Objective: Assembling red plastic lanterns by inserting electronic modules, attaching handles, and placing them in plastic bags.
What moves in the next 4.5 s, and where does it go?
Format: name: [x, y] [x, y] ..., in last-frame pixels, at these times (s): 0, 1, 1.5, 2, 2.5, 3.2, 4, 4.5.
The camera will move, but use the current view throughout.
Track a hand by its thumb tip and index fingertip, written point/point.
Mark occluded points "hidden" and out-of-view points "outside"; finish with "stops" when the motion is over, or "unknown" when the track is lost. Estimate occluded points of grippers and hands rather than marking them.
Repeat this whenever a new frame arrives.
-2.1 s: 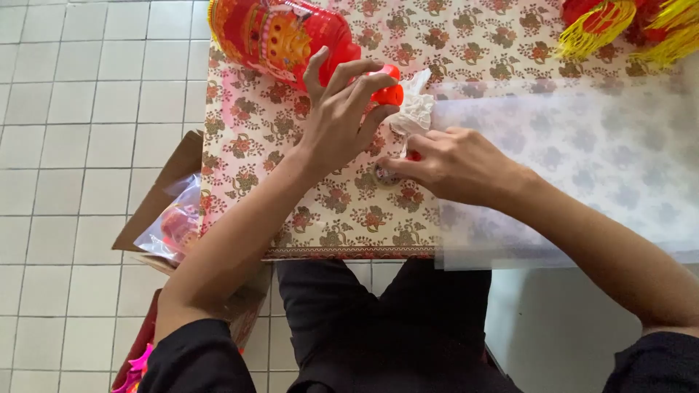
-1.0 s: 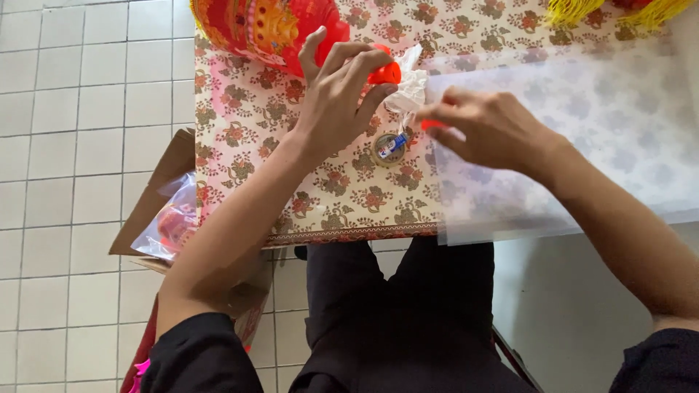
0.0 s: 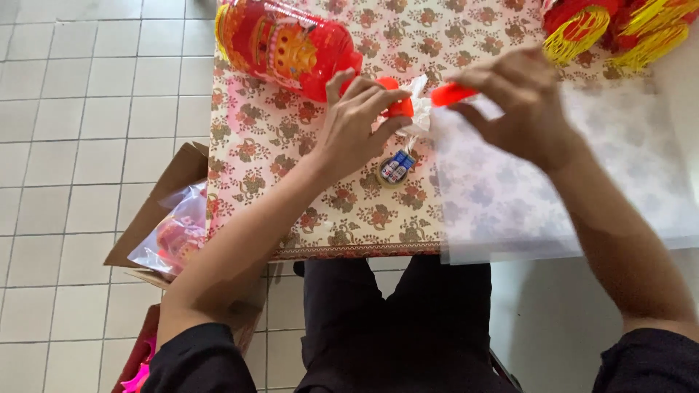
red plastic lantern with yellow tassel: [286, 46] [286, 46] [286, 46] [286, 46] [286, 46] [307, 30] [353, 72] [339, 69]
red plastic handle stick: [457, 93] [435, 112] [433, 116] [422, 121] [420, 126] [453, 78] hidden hidden
crumpled white tissue: [417, 111] [417, 111] [417, 111] [417, 111] [417, 111] [417, 111] [404, 120] [407, 82]
left hand: [409, 118]/[407, 97] [412, 121]/[407, 102] [411, 125]/[407, 104] [416, 126]/[414, 110] [408, 129]/[414, 119] [332, 80]/outside [311, 3]/[395, 31] [286, 7]/[368, 37]
right hand: [446, 101]/[450, 83] [423, 119]/[422, 105] [424, 123]/[425, 103] [426, 124]/[425, 112] [422, 125]/[413, 126] [448, 90]/[456, 72] [385, 69]/[382, 68] [411, 83]/[420, 90]

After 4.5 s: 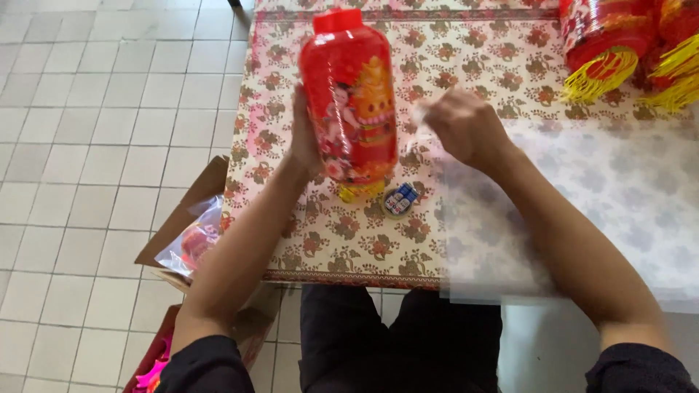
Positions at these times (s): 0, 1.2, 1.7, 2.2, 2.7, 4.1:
red plastic lantern with yellow tassel: [349, 104] [316, 71] [367, 87] [338, 91] [336, 96] [359, 103]
crumpled white tissue: [422, 115] [345, 156] [415, 98] [359, 137] [365, 130] [388, 76]
left hand: [295, 54]/[371, 81] [272, 77]/[323, 47] [394, 140]/[327, 75] [306, 87]/[324, 67] [302, 91]/[354, 64] [351, 115]/[355, 79]
right hand: [422, 118]/[432, 124] [340, 179]/[317, 147] [409, 96]/[449, 22] [356, 173]/[350, 114] [367, 143]/[383, 43] [387, 101]/[408, 25]

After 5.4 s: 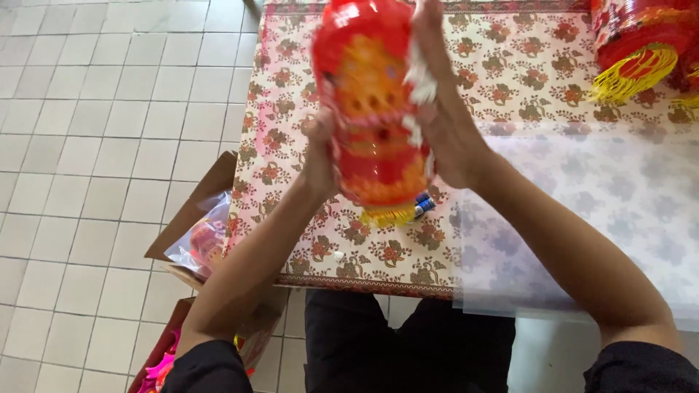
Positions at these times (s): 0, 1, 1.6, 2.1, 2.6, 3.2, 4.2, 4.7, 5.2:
red plastic lantern with yellow tassel: [374, 104] [373, 110] [382, 108] [341, 86] [367, 96] [386, 93] [374, 81] [321, 85] [273, 80]
crumpled white tissue: [419, 87] hidden hidden [296, 121] [365, 115] [457, 73] [446, 92] [407, 117] [443, 89]
left hand: [333, 114]/[380, 93] [354, 124]/[368, 96] [370, 164]/[360, 73] [322, 83]/[346, 83] [303, 101]/[369, 92] [399, 178]/[341, 63] [401, 140]/[320, 52] [265, 85]/[335, 44] [208, 90]/[261, 36]
right hand: [421, 102]/[419, 18] [420, 111]/[430, 32] [432, 108]/[458, 17] [380, 134]/[367, 88] [416, 91]/[428, 21] [455, 96]/[429, 104] [414, 85]/[455, 28] [392, 153]/[394, 100] [423, 85]/[429, 62]

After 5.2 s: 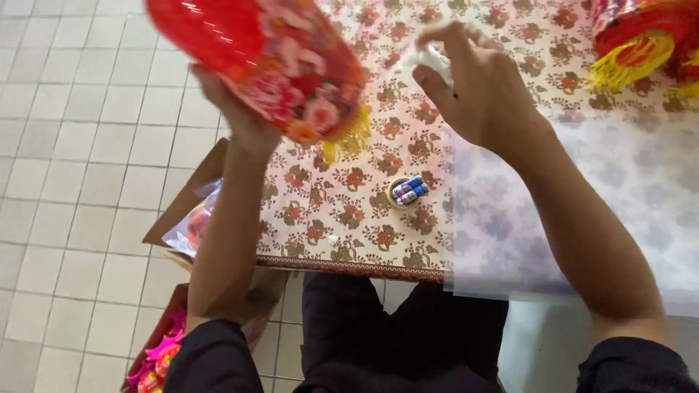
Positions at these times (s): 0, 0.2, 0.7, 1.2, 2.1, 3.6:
red plastic lantern with yellow tassel: [268, 60] [233, 57] [320, 106] [357, 137] [408, 185] [575, 211]
red plastic handle stick: hidden hidden hidden [318, 95] hidden [590, 154]
crumpled white tissue: [426, 63] [448, 106] [466, 146] stops
clear plastic bag: [581, 205] [581, 205] [581, 205] [581, 205] [594, 203] [609, 201]
left hand: [203, 68]/[255, 15] [141, 51]/[223, 15] [345, 159]/[291, 48] [358, 190]/[340, 80] [387, 232]/[414, 112] [497, 255]/[619, 141]
right hand: [417, 67]/[424, 45] [427, 129]/[432, 75] [485, 179]/[485, 170] [486, 200]/[484, 170] [549, 226]/[563, 219] [639, 196]/[658, 199]

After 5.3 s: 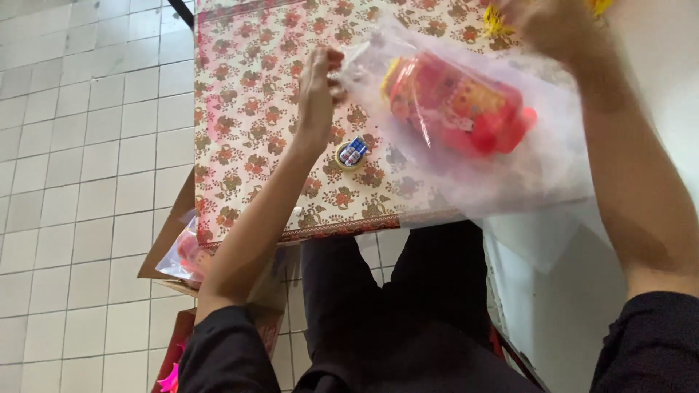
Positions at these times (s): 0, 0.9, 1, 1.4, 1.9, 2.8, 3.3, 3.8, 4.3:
red plastic lantern with yellow tassel: [457, 104] [459, 103] [460, 119] [425, 120] [394, 111] [386, 115] [387, 122] [401, 114] [416, 94]
clear plastic bag: [464, 115] [459, 92] [461, 99] [433, 84] [400, 66] [389, 73] [392, 66] [394, 94] [413, 89]
left hand: [325, 60]/[346, 63] [350, 34]/[339, 26] [379, 47]/[384, 41] [334, 13]/[347, 5] [324, 41]/[299, 3] [295, 39]/[292, 17] [302, 46]/[299, 40] [290, 46]/[302, 51] [324, 39]/[335, 38]
right hand: [471, 10]/[473, 11] outside/[604, 16] outside/[619, 16] outside/[530, 7] [473, 6]/outside [471, 24]/[461, 21] [479, 19]/[473, 27] [481, 16]/[493, 18] [474, 32]/[465, 21]

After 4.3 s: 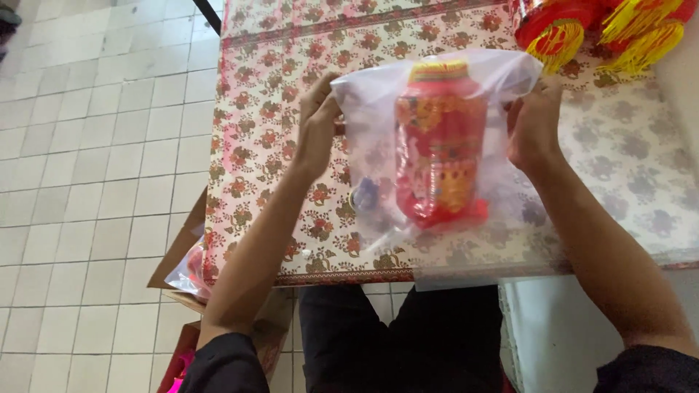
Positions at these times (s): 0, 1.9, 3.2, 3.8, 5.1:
red plastic lantern with yellow tassel: [439, 147] [360, 13] [327, 167] hidden hidden
clear plastic bag: [437, 142] [341, 20] [322, 157] hidden hidden
red plastic lantern with yellow tassel: [644, 11] [644, 11] [644, 11] [644, 11] outside
left hand: [345, 90]/[357, 87] outside [351, 192]/[328, 130] [471, 121]/[470, 69] [356, 66]/[236, 1]
right hand: [508, 83]/[498, 72] outside [351, 204]/[344, 159] [564, 15]/outside [656, 58]/outside

